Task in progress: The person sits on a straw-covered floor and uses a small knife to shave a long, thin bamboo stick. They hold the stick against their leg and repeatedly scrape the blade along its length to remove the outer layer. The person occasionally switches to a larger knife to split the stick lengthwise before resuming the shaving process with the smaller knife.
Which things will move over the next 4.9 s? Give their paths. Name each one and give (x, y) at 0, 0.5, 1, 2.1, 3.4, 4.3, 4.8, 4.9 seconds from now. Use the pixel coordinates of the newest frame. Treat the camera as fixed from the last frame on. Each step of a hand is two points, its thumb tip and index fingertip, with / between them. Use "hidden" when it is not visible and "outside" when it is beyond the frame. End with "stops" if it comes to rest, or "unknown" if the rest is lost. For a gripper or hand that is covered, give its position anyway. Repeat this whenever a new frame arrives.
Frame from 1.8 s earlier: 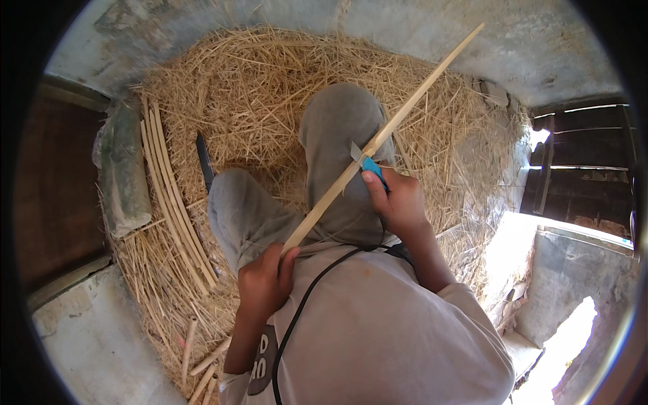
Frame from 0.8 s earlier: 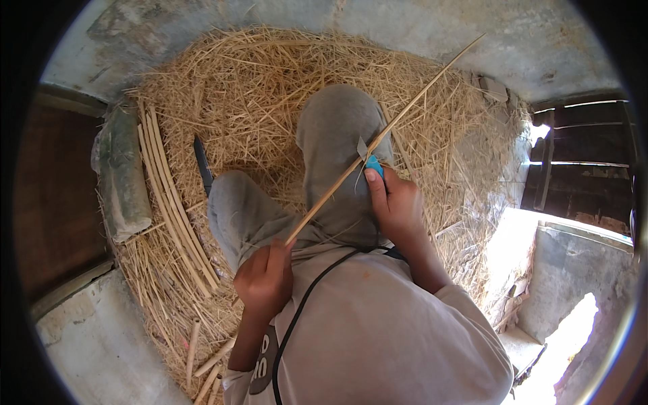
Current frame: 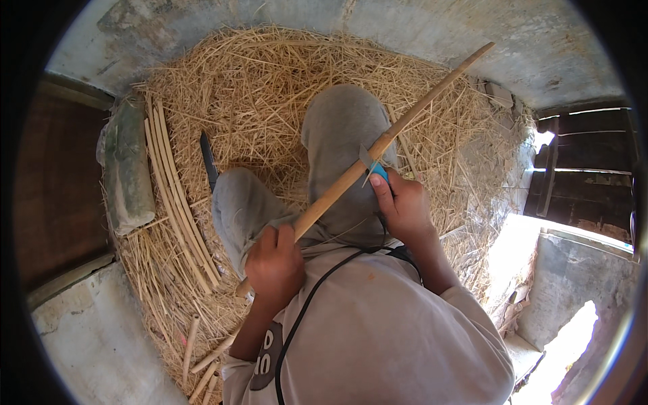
long thin bamboo strip: (377, 150) (378, 146) (371, 141) (163, 217) (234, 43) (364, 82) (357, 78) (356, 80)
small blue utility knife: (376, 170) (368, 179) (379, 156) (293, 151) stops
large black knife: (209, 160) (209, 160) (209, 160) (211, 166) (296, 36) (337, 108) (305, 151) (335, 95)
left hand: (289, 242)/(289, 235) (296, 240)/(294, 236) (299, 237)/(293, 243) (219, 272)/(234, 271) (253, 188)/(261, 186) (296, 195)/(292, 201) (310, 190)/(311, 215) (312, 190)/(310, 218)
right hand: (371, 179)/(383, 187) (362, 189)/(377, 187) (373, 163)/(382, 177) (229, 194)/(223, 188) (372, 98)/(367, 95) (373, 152)/(399, 158) (354, 168)/(381, 163) (365, 147)/(391, 148)

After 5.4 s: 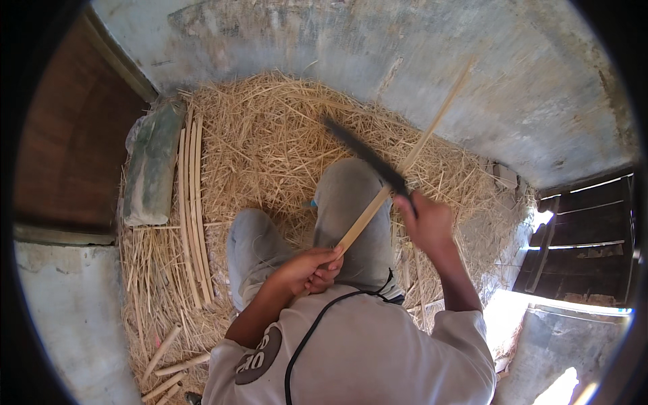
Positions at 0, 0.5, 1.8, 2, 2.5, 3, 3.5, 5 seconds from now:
long thin bamboo strip: (403, 167) (403, 170) (397, 175) (395, 175) (392, 168) (395, 161) (390, 160) (395, 165)
large black knife: (375, 161) (353, 212) (352, 213) (425, 150) (354, 208) (418, 147) (384, 163) (372, 190)
left hand: (338, 244)/(330, 267) (336, 242)/(327, 265) (336, 243)/(327, 266) (334, 244)/(326, 268) (331, 243)/(314, 267) (333, 238)/(320, 269) (325, 232)/(327, 266) (328, 241)/(320, 270)
right hand: (393, 201)/(413, 209) (384, 231)/(408, 231) (392, 229)/(409, 228) (428, 195)/(434, 209) (385, 230)/(401, 227) (423, 191)/(424, 206) (388, 209)/(401, 214) (406, 212)/(415, 211)

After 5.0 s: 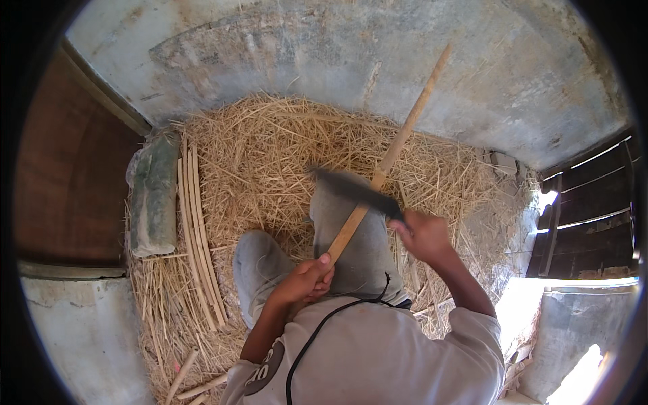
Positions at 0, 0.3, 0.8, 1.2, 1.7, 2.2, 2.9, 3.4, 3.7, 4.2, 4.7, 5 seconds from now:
long thin bamboo strip: (384, 168) (382, 164) (383, 166) (382, 162) (382, 160) (381, 167) (378, 165) (385, 163) (389, 183) (390, 178) stops
large black knife: (364, 195) (348, 212) (383, 170) (343, 220) (391, 156) (371, 196) (406, 156) (401, 153) (363, 213) (363, 207) (406, 168) (406, 163)
left hand: (327, 251)/(323, 280) (328, 253)/(326, 278) (330, 255)/(326, 278) (329, 256)/(327, 279) (323, 246)/(327, 280) (324, 248)/(326, 279) (328, 251)/(325, 279) (326, 251)/(326, 279) (341, 268)/(327, 279) stops
right hand: (401, 213)/(411, 211) (381, 234)/(398, 227) (400, 200)/(413, 205) (387, 219)/(399, 216) (398, 201)/(406, 207) (394, 214)/(402, 211) (409, 196)/(416, 207) (414, 188)/(422, 199) (396, 229)/(413, 227) (393, 223)/(407, 225) (419, 198)/(424, 212) (417, 199)/(419, 213)

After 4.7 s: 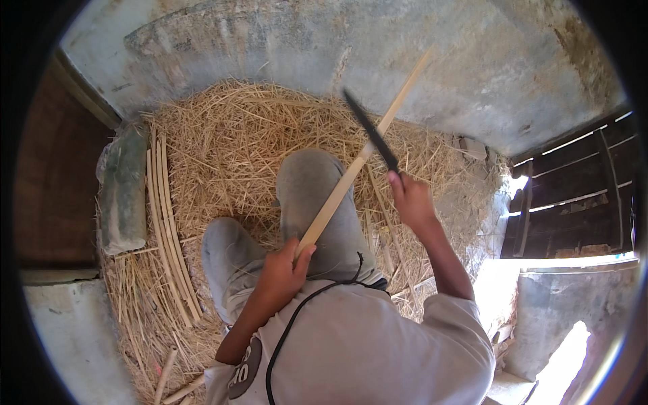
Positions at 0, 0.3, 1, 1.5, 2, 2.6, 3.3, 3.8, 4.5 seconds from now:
long thin bamboo strip: (364, 154) (363, 157) (275, 124) (238, 137) (247, 135) (351, 132) (348, 130) (343, 135) (340, 185)
small blue utility knife: (278, 200) (278, 200) (278, 200) (291, 179) (304, 159) (302, 193) (293, 217) (284, 213) (297, 200)
large black knife: (376, 138) (375, 134) (357, 171) (347, 164) (341, 159) stops
left hand: (313, 249)/(299, 257) (313, 251)/(300, 259) (258, 237)/(261, 251) (245, 240)/(249, 255) (254, 241)/(253, 253) (307, 237)/(297, 242) (317, 222)/(310, 234) (311, 230)/(306, 240) (295, 281)/(289, 285)
right hand: (389, 177)/(394, 192) (387, 179)/(390, 193) (358, 192)/(361, 205) (320, 190)/(332, 191) (312, 179)/(322, 179) (345, 204)/(350, 199) (338, 233)/(350, 223) (336, 230)/(349, 217) (352, 217)/(359, 208)

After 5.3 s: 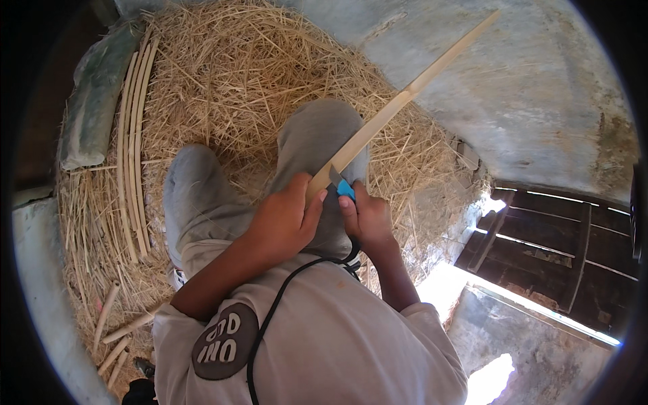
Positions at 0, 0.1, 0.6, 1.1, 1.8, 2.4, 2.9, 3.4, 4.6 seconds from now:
long thin bamboo strip: (404, 97) (404, 97) (398, 108) (377, 143) (337, 170) (402, 110) (396, 135) (365, 167) (404, 121)
small blue utility knife: (344, 188) (344, 188) (340, 195) (354, 192) (348, 192) (341, 189) (358, 185) (365, 184) (349, 184)
left hand: (321, 197)/(308, 186) (320, 198)/(308, 185) (308, 212)/(297, 196) (281, 239)/(271, 225) (250, 267)/(238, 251) (321, 209)/(308, 201) (295, 236)/(282, 234) (259, 261)/(245, 257) (282, 230)/(277, 216)
right hand: (336, 198)/(350, 195) (336, 197)/(352, 195) (330, 204)/(354, 200) (341, 198)/(361, 194) (336, 199)/(356, 198) (335, 198)/(344, 197) (351, 192)/(356, 188) (358, 192)/(359, 190) (339, 195)/(351, 190)

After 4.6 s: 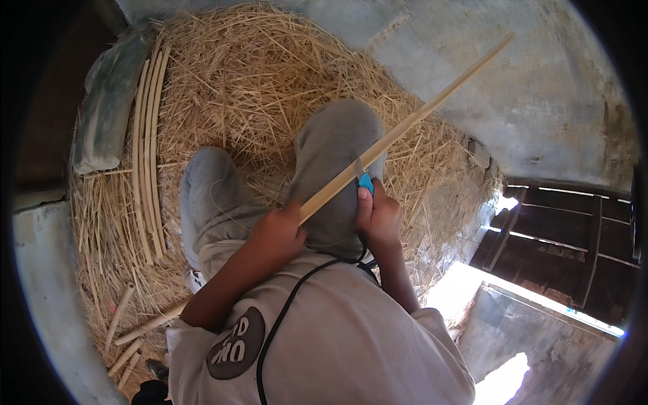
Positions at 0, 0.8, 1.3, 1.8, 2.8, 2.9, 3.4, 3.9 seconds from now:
long thin bamboo strip: (415, 117) (454, 128) (456, 156) (393, 175) (435, 149) (432, 153) (434, 152) (409, 163)
small blue utility knife: (364, 180) (362, 197) (367, 206) (389, 199) (367, 197) (385, 190) (371, 197) (370, 195)
left hand: (301, 227)/(295, 213) (325, 205)/(319, 193) (323, 218)/(324, 196) (239, 244)/(237, 234) (295, 222)/(295, 210) (283, 231)/(283, 218) (289, 222)/(287, 209) (253, 238)/(252, 225)
right hand: (356, 190)/(367, 186) (354, 207)/(364, 204) (358, 211)/(375, 212) (383, 205)/(384, 203) (361, 203)/(369, 206) (378, 196)/(376, 201) (366, 204)/(372, 204) (366, 201)/(369, 204)

